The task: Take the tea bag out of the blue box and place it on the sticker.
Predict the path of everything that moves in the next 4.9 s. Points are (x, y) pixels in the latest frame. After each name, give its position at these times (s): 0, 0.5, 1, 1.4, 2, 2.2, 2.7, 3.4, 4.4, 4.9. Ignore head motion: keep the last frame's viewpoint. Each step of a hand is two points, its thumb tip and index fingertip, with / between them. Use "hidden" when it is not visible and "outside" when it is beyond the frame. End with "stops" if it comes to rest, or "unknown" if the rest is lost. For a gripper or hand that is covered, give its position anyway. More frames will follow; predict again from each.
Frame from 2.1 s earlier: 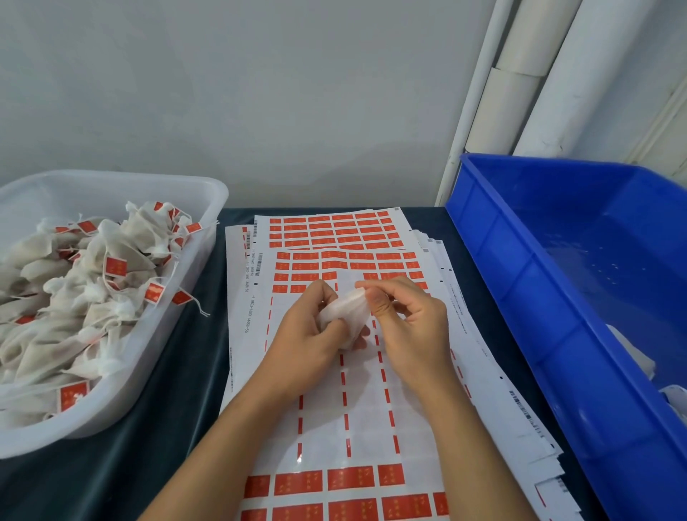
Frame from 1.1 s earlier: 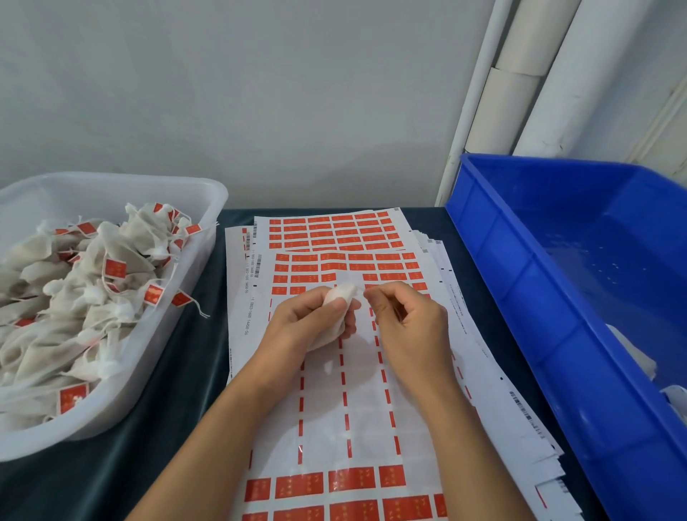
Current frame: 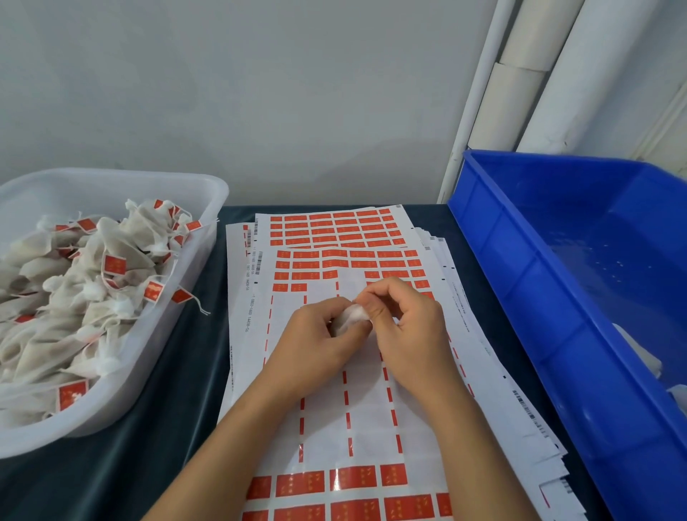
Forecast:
white cloth tea bag: (349, 319) (345, 319) (354, 319) (339, 304) (333, 305) (342, 309) (337, 304) (341, 299) (353, 311) (344, 312)
left hand: (368, 314)/(369, 328) (364, 317)/(363, 320) (367, 310)/(375, 318) (349, 294)/(351, 304) (348, 295)/(351, 307) (359, 300)/(360, 314) (348, 286)/(358, 311) (349, 286)/(365, 306) (356, 288)/(378, 299) (347, 292)/(352, 290)
right hand: (362, 295)/(359, 295) (361, 293)/(360, 299) (368, 291)/(366, 293) (357, 303)/(352, 299) (354, 296)/(355, 290) (364, 293)/(365, 293) (357, 300)/(355, 291) (351, 305)/(358, 292) (361, 296)/(368, 293) (354, 299)/(358, 302)

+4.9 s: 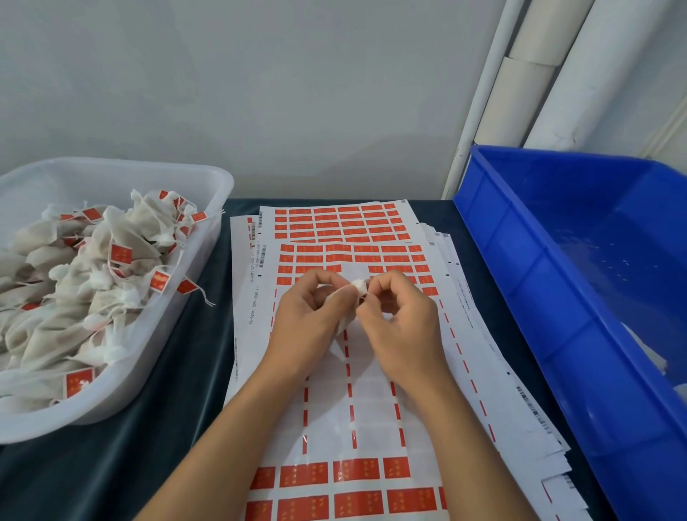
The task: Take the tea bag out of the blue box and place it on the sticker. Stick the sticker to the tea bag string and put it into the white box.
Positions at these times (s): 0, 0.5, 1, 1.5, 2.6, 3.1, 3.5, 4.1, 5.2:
white cloth tea bag: (349, 306) (339, 305) (335, 305) (335, 308) (349, 319) (342, 355) (347, 349) stops
red sticker label: (429, 291) (429, 291) (429, 291) (429, 291) hidden hidden hidden (416, 284) (415, 279)
left hand: (352, 286)/(357, 284) (338, 284)/(357, 275) (331, 282)/(349, 272) (334, 284)/(354, 276) (351, 297)/(373, 302) (361, 295)/(367, 313) (359, 292)/(366, 313) (356, 292)/(363, 313) (353, 291)/(361, 313)
right hand: (359, 293)/(363, 296) (384, 282)/(373, 289) (367, 275)/(358, 282) (362, 280)/(355, 294) (403, 266)/(385, 281) (425, 274)/(420, 283) (392, 288)/(426, 285) (399, 281)/(419, 288) (397, 283)/(412, 288)

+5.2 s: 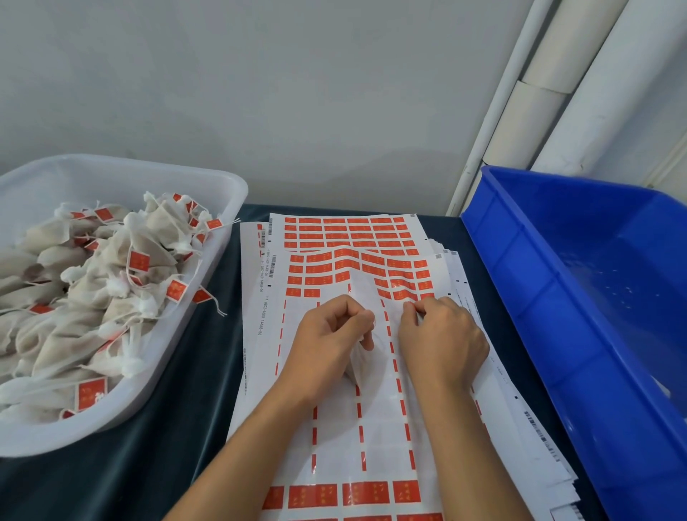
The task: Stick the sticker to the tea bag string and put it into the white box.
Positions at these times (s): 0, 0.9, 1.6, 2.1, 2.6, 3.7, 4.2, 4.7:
white cloth tea bag: (355, 365) (356, 365) (355, 365) (356, 361) (355, 360) (341, 355) (337, 358) hidden
red sticker label: (426, 298) hidden hidden hidden (430, 301) (431, 265) (395, 279) (376, 299)
left hand: (367, 308)/(374, 331) (368, 307)/(374, 330) (372, 306)/(376, 331) (365, 307)/(374, 323) (362, 305)/(372, 320) (349, 296)/(361, 309) (353, 299)/(366, 313) (360, 301)/(379, 311)
right hand: (407, 301)/(421, 305) (408, 301)/(422, 305) (412, 295)/(423, 308) (421, 294)/(431, 300) (437, 292)/(439, 300) (426, 282)/(418, 271) (397, 283)/(396, 263) (378, 293)/(374, 289)

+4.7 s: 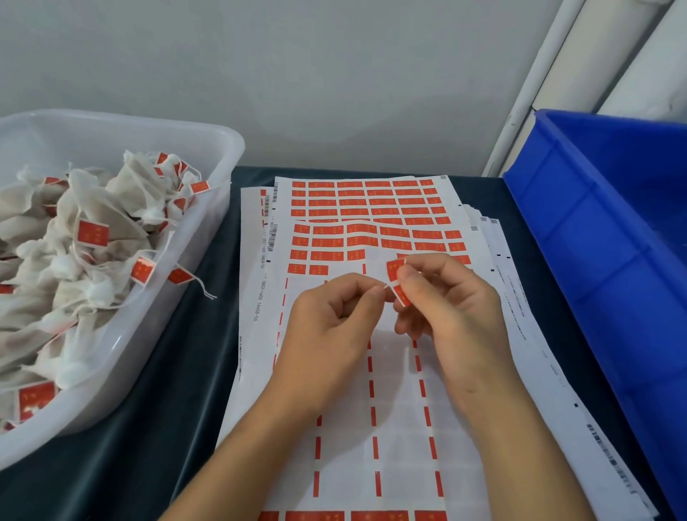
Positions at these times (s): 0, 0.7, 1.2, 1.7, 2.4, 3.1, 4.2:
red sticker label: (398, 281) (392, 285) (385, 277) (375, 282) (372, 283) (375, 283) (391, 290)
left hand: (378, 283)/(403, 296) (375, 282)/(399, 294) (382, 283)/(396, 299) (368, 280)/(380, 303) (367, 280)/(377, 303) (371, 281)/(378, 303) (400, 300)/(394, 278)
right hand: (402, 272)/(396, 267) (398, 274)/(391, 270) (398, 270)/(388, 257) (414, 265)/(380, 257) (394, 277)/(373, 285) (388, 282)/(377, 276) (398, 282)/(391, 288)

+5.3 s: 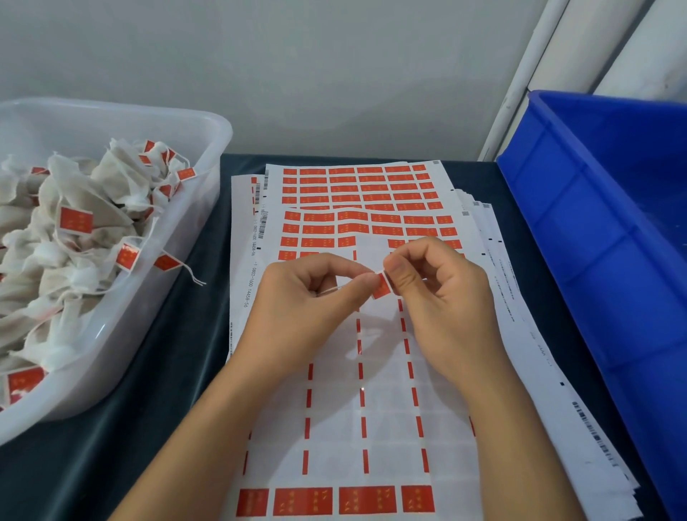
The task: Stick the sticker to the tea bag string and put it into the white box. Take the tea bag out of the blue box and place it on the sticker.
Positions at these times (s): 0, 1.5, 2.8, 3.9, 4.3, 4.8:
white cloth tea bag: hidden (307, 351) hidden (335, 342) (340, 317) (28, 228)
red sticker label: (382, 284) (370, 288) (374, 295) (398, 264) (352, 265) (46, 176)
left hand: (376, 271)/(376, 275) (360, 277)/(367, 283) (358, 280)/(367, 291) (365, 285)/(356, 282) (342, 263)/(339, 258) (67, 184)/(56, 159)
right hand: (392, 252)/(386, 261) (373, 279)/(370, 263) (375, 277)/(365, 284) (408, 249)/(405, 254) (354, 260)/(345, 252) (86, 190)/(36, 132)

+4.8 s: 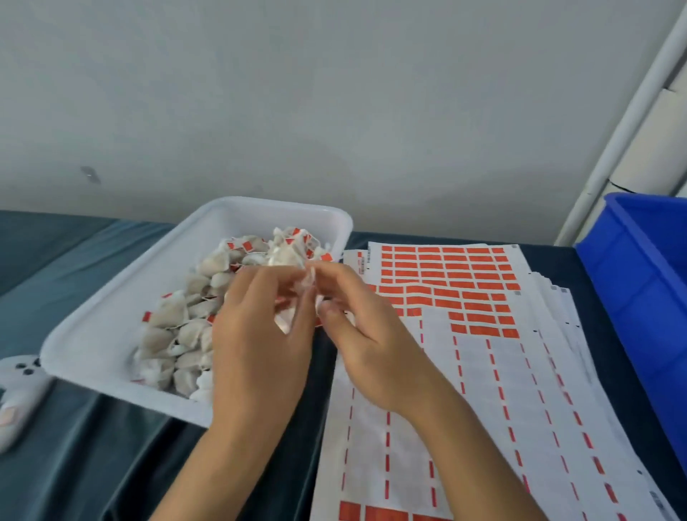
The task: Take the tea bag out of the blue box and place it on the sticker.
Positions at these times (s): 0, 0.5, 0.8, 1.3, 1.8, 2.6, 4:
white cloth tea bag: (292, 312) (276, 310) hidden hidden hidden hidden hidden
red sticker label: (302, 286) (273, 294) hidden hidden hidden hidden hidden
white cloth tea bag: hidden hidden hidden hidden outside outside (456, 356)
left hand: (308, 289)/(306, 277) (273, 310)/(273, 290) (431, 340)/(445, 329) (483, 388)/(486, 371) (483, 389)/(485, 372) (483, 388)/(485, 372) (468, 355)/(474, 379)
right hand: (318, 294)/(301, 265) (317, 296)/(303, 286) (432, 334)/(430, 328) (573, 330)/(565, 348) outside outside (523, 297)/(529, 306)

